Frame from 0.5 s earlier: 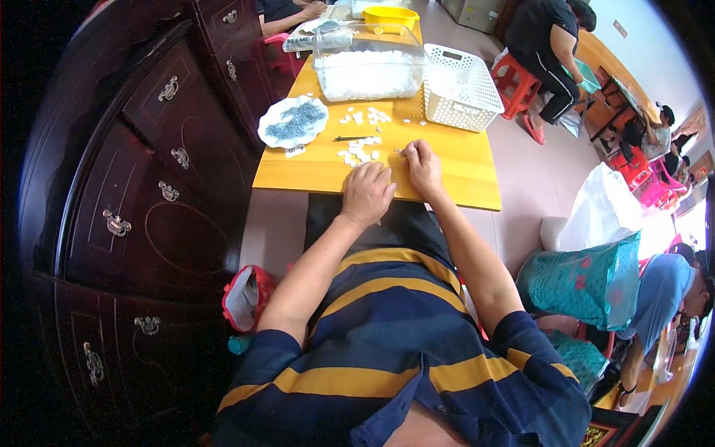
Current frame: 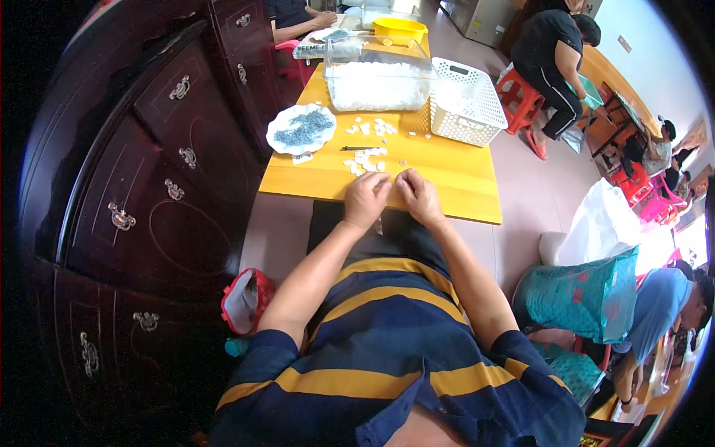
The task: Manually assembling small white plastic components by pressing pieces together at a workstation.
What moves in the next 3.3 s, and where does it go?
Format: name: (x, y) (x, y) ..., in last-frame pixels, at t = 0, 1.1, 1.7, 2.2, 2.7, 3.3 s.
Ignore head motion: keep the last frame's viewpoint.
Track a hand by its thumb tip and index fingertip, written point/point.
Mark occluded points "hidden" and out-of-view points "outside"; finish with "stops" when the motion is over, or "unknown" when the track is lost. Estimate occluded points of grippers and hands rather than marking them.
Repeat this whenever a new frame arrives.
small white plastic piece: (390, 180) (395, 185) (395, 183) (386, 179) (385, 176) (379, 154)
left hand: (388, 184)/(387, 176) (394, 187)/(391, 184) (392, 185)/(388, 187) (382, 177)/(380, 185) (380, 175)/(379, 182) (354, 158)/(358, 163)
right hand: (401, 179)/(402, 181) (399, 182)/(399, 183) (399, 186)/(399, 183) (390, 183)/(391, 180) (389, 180)/(389, 178) (383, 160)/(384, 154)

